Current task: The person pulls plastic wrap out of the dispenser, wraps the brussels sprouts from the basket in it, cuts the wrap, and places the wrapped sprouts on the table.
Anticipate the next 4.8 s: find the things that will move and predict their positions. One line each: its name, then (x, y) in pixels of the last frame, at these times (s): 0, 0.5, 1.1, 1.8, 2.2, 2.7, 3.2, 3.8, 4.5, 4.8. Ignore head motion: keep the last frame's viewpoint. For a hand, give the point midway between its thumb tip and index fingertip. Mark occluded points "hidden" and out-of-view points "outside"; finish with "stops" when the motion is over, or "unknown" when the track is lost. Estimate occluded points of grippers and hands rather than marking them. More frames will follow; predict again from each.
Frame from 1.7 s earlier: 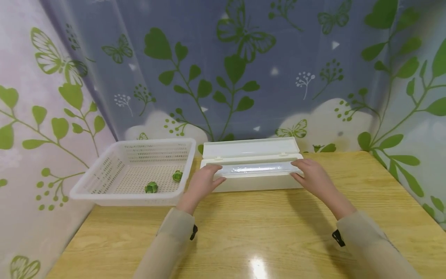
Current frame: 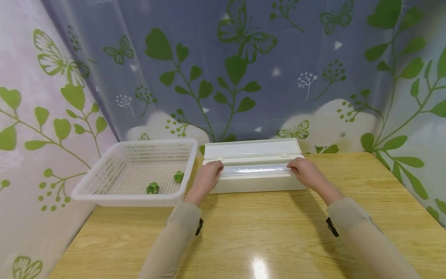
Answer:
clear plastic wrap sheet: (256, 170) (255, 169) (256, 166) (257, 166) (256, 163) (257, 159) (256, 155) (256, 148) (256, 133) (256, 126)
left hand: (222, 168) (223, 168) (222, 164) (221, 161) (220, 157) (219, 151) (217, 143) (214, 130) (211, 110) (208, 100)
right hand: (285, 168) (284, 167) (285, 162) (288, 157) (289, 154) (292, 147) (295, 139) (299, 126) (302, 104) (302, 93)

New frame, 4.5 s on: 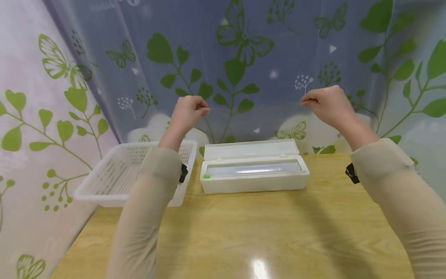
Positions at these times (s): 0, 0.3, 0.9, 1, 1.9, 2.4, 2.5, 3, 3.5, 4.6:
clear plastic wrap sheet: (254, 133) (254, 126) (255, 127) (255, 127) (259, 161) (262, 189) (262, 194) (263, 211) (261, 218) (260, 219)
left hand: (210, 112) (207, 102) (204, 101) (203, 106) (210, 159) (224, 202) (225, 206) (232, 237) (218, 245) (209, 251)
right hand: (298, 105) (298, 94) (305, 95) (306, 99) (317, 148) (313, 183) (310, 191) (312, 221) (315, 247) (310, 258)

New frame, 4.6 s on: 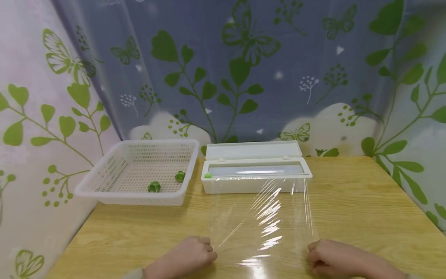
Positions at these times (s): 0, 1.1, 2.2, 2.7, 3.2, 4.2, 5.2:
left hand: (209, 252) (213, 266) (210, 264) (211, 248) (210, 212) (188, 176) (166, 172)

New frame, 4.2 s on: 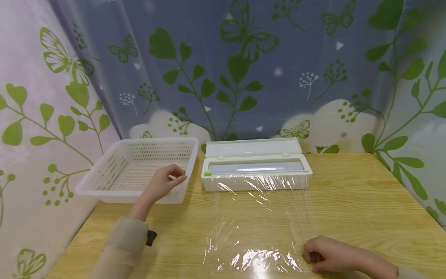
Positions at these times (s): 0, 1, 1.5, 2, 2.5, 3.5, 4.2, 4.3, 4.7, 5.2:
green brussels sprout: (154, 185) (154, 185) (154, 185) (154, 185) (156, 185) (157, 185) (162, 168) (163, 165) (172, 160) (200, 176)
left hand: (188, 175) (166, 171) (162, 173) (159, 178) (159, 182) (161, 184) (166, 169) (167, 166) (176, 161) (203, 176)

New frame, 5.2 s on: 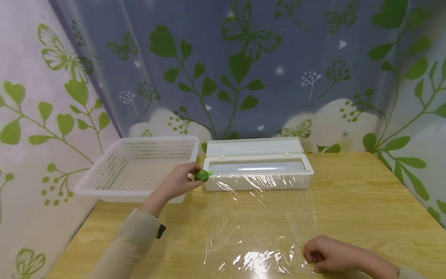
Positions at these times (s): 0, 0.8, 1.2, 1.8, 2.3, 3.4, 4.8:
clear plastic wrap sheet: (261, 223) (262, 223) (266, 219) (264, 216) (265, 216) (264, 214) (260, 211)
green brussels sprout: (202, 176) (241, 202) (256, 225) (262, 238) (261, 238) (260, 234) (258, 231)
left hand: (204, 175) (241, 200) (253, 222) (258, 234) (257, 235) (259, 228) (228, 247)
right hand: (309, 260) (309, 259) (309, 260) (308, 257) (309, 258) (303, 259) (299, 226)

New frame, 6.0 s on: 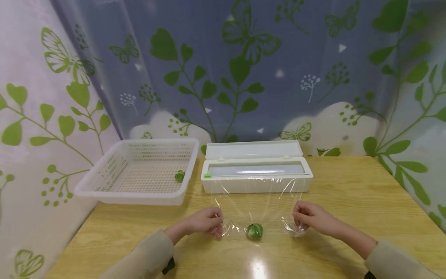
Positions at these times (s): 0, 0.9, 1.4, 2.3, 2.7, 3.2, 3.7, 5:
left hand: (223, 218) (219, 217) (217, 214) (212, 217) (210, 220) (210, 223) (209, 223) (247, 225)
right hand: (291, 213) (289, 213) (289, 214) (290, 221) (290, 221) (291, 222) (292, 223) (269, 225)

